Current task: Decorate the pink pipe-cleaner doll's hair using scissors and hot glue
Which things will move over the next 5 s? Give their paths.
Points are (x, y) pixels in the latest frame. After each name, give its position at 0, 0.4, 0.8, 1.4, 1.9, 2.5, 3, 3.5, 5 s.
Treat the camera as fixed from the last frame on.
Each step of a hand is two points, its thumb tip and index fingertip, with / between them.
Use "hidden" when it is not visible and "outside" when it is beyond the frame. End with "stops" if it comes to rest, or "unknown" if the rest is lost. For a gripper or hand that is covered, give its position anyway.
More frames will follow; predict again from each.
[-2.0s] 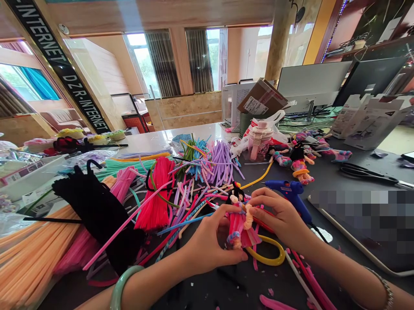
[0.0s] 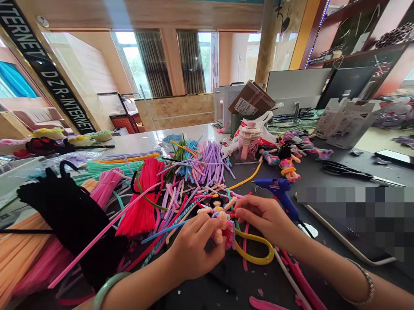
pink pipe-cleaner doll with black hair: (224, 223) (226, 230) (219, 226) (219, 235) (224, 240) (224, 238) (220, 237) (233, 243) (221, 242)
twisted light-blue pipe cleaner: (157, 248) (157, 248) (157, 248) (157, 248) (162, 247) (158, 213) (183, 185) (198, 185) (220, 188)
left hand: (217, 232)/(227, 230) (231, 258)/(238, 258) (238, 277)/(244, 267) (249, 283)/(255, 273) (258, 299)/(271, 281) (257, 299)/(269, 279) (248, 278)/(252, 263) (236, 253)/(239, 252) (195, 192)/(189, 206)
right hand: (234, 211)/(233, 217) (250, 190)/(259, 203) (242, 201)/(250, 210) (214, 203)/(216, 207) (180, 218)/(178, 210) (174, 187)/(176, 189) (216, 158)/(202, 164) (230, 186)/(221, 183) (251, 192)/(245, 193)

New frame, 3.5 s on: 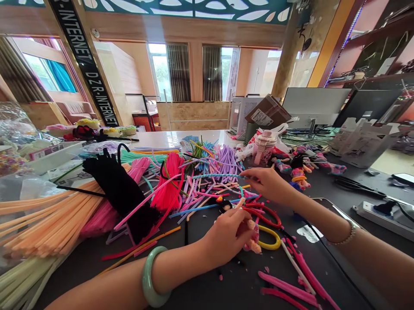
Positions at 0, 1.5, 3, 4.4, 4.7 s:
pink pipe-cleaner doll with black hair: (246, 226) (236, 223) stops
twisted light-blue pipe cleaner: (219, 176) (239, 180) (209, 158) (199, 139) (203, 136)
scissors with red and yellow handles: (257, 221) (257, 221) (253, 215) hidden (263, 193)
left hand: (249, 230)/(252, 229) (217, 180)/(212, 189) (209, 177)/(217, 172) (217, 173)/(214, 159) (217, 174)/(219, 156)
right hand: (247, 179)/(238, 177) (265, 184)/(259, 187) (270, 228)/(249, 205) unknown

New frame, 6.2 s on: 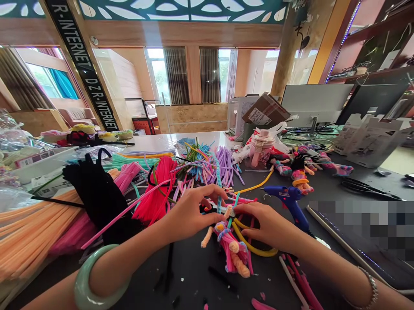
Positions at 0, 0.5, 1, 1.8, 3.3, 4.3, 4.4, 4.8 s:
twisted light-blue pipe cleaner: (218, 177) (235, 180) (231, 175) (208, 197) (214, 196) (221, 190) (222, 186) (223, 193)
scissors with red and yellow handles: (245, 226) (251, 233) stops
left hand: (226, 218)/(227, 203) (240, 242)/(246, 229) (247, 251)/(258, 218) (239, 234)/(234, 225) (234, 222)/(231, 220) (242, 231)/(232, 233) (241, 230)/(231, 231) (240, 231)/(230, 228)
right hand: (246, 231)/(232, 210) (241, 229)/(240, 228) (250, 243)/(238, 247) (247, 221)/(232, 235) (239, 225)/(239, 230) (238, 237)/(241, 238) (238, 238)/(241, 239) (237, 238)/(242, 245)

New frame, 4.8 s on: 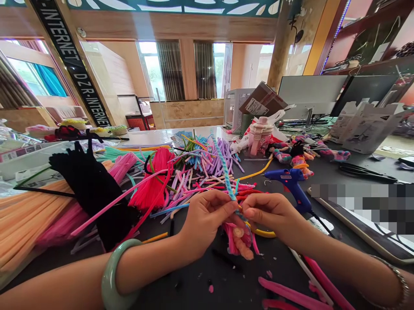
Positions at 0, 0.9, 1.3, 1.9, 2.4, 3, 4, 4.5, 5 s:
twisted light-blue pipe cleaner: (225, 171) (213, 164) (208, 173) (198, 167) (202, 167) (216, 159) (209, 177) (213, 176) (217, 174)
right hand: (241, 213)/(247, 222) (238, 212)/(243, 220) (238, 208)/(239, 214) (236, 214)/(246, 217) (238, 216)/(247, 216) (238, 213)/(245, 211) (241, 214)/(244, 216) (241, 215)/(246, 222) (242, 216)/(246, 224)

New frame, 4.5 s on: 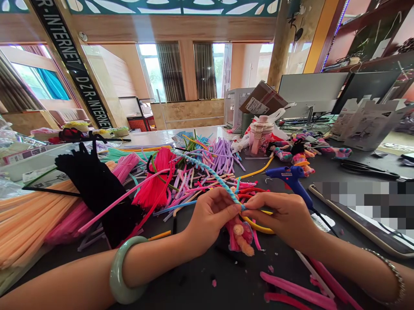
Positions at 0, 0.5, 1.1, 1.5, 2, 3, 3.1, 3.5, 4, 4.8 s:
twisted light-blue pipe cleaner: (214, 174) (218, 171) (220, 171) (221, 171) (236, 171) (252, 212) (252, 212) (249, 211) (309, 192) (234, 145)
left hand: (248, 206)/(234, 205) (247, 206)/(235, 203) (252, 211)/(240, 206) (253, 211)/(239, 206) (250, 216)/(239, 195) (251, 211)/(235, 193) (252, 211)/(235, 193) (243, 198)/(241, 207) (252, 213)/(249, 220) (223, 177)/(218, 184)
right hand: (242, 211)/(247, 218) (243, 212)/(247, 220) (244, 213)/(247, 221) (242, 213)/(242, 214) (241, 220)/(232, 204) (245, 215)/(259, 222) (245, 215)/(259, 224) (248, 213)/(261, 225) (248, 213)/(253, 220) (255, 215)/(262, 210)

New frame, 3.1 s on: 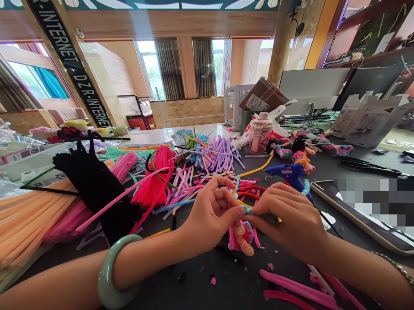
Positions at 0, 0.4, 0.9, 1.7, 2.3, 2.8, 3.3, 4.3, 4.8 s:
twisted light-blue pipe cleaner: (251, 210) (248, 209) (309, 190) (233, 142) (217, 154) (206, 150) (208, 146) (215, 159) (214, 158)
scissors with red and yellow handles: (249, 203) (249, 203) (249, 203) (249, 206) (248, 205) (247, 198) (247, 194) (247, 198) (245, 198)
left hand: (252, 209)/(234, 191) (242, 196)/(240, 205) (251, 211)/(248, 218) (222, 175)/(217, 182) (215, 172)/(211, 178) (208, 170)/(204, 177) (206, 172)/(205, 176) (215, 173)/(209, 178) (214, 173)/(209, 178)
right hand: (244, 213)/(259, 222) (247, 211)/(260, 223) (247, 211)/(252, 218) (254, 212)/(262, 207) (257, 211)/(265, 211) (256, 208)/(262, 208) (238, 214)/(239, 197) (239, 206)/(245, 209) (239, 206)/(244, 208)

